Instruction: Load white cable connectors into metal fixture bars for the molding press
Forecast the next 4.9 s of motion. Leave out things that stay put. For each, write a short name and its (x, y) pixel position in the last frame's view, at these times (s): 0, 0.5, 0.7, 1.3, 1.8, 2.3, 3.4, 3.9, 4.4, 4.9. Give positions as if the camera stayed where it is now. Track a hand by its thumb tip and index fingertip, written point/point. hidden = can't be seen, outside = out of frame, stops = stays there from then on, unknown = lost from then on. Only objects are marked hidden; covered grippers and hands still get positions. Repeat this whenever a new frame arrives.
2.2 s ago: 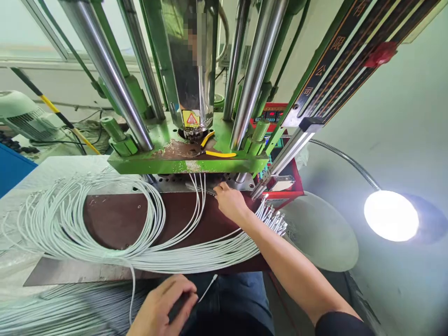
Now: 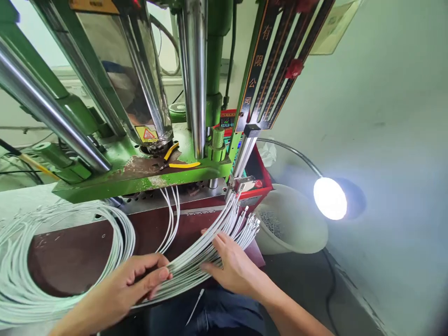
metal fixture bar: (201, 211) (201, 211) (201, 211) (201, 211) (201, 211) (199, 212) (210, 234) (214, 231) stops
white cables with bare metal connectors: (203, 245) (230, 253) (229, 250) (231, 261) (229, 277) (212, 277) (219, 280) stops
left hand: (173, 276)/(160, 294) (237, 289)/(234, 306) (234, 274)/(235, 306) (240, 281)/(244, 297) (233, 253)/(238, 272) (217, 256)/(218, 260) (234, 253)/(227, 273) (232, 257)/(231, 265) (233, 257)/(225, 267) (228, 255)/(228, 271)
right hand: (201, 270)/(199, 237) (227, 239)/(212, 253) (230, 234)/(215, 246) (227, 227)/(215, 225) (215, 252)/(202, 245) (199, 217)/(199, 211) (218, 237)/(207, 229) (221, 235)/(211, 229) (223, 235)/(212, 231) (224, 233)/(212, 226)

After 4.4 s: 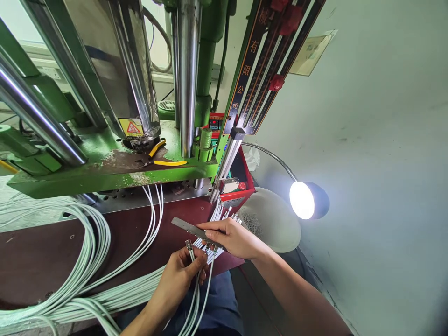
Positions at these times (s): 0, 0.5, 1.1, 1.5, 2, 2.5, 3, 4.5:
left hand: (213, 255)/(206, 266) (209, 253)/(208, 269) (210, 250)/(208, 262) (201, 244)/(201, 251) (202, 244)/(198, 259) (204, 248)/(199, 263) (193, 242)/(194, 251) (194, 237)/(191, 258)

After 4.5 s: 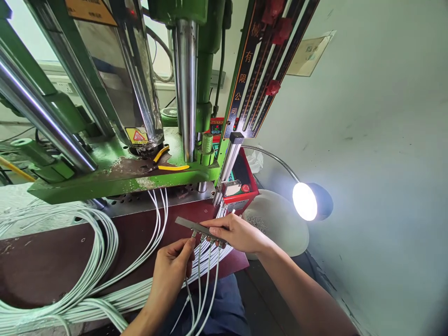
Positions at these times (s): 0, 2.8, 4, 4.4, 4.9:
metal fixture bar: (200, 230) (191, 214) stops
metal fixture bar: hidden (149, 177) (155, 206) (143, 215) (145, 205)
white cables with bare metal connectors: (203, 272) (193, 238) stops
white cables with molded plugs: (160, 218) (147, 204) (156, 230) (134, 237) (94, 249)
left hand: (197, 239)/(195, 260) (155, 199)/(162, 196) (161, 231)/(171, 232) unknown
right hand: (210, 232)/(198, 226) (166, 170)/(168, 177) (169, 203)/(169, 206) (163, 207)/(166, 206) (169, 208)/(171, 207)

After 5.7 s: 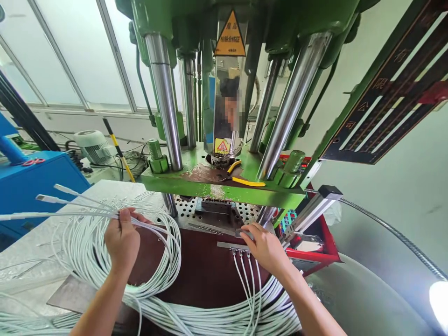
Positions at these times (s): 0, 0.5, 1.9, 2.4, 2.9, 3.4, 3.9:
metal fixture bar: (239, 247) (236, 247) (235, 246) (236, 246) (237, 247) (235, 245) (228, 216)
white cables with bare metal connectors: (249, 280) (246, 275) (246, 275) (247, 276) (249, 282) (247, 282) (242, 254)
white cables with molded plugs: (94, 209) (152, 239) hidden hidden hidden hidden hidden
left hand: (129, 210)/(134, 212) (169, 257)/(187, 263) unknown
right hand: (243, 233)/(240, 232) (235, 241)/(233, 243) (233, 246)/(232, 248) (234, 244)/(232, 247) (234, 242)/(233, 245) (242, 250)/(240, 247) (237, 222)/(234, 218)

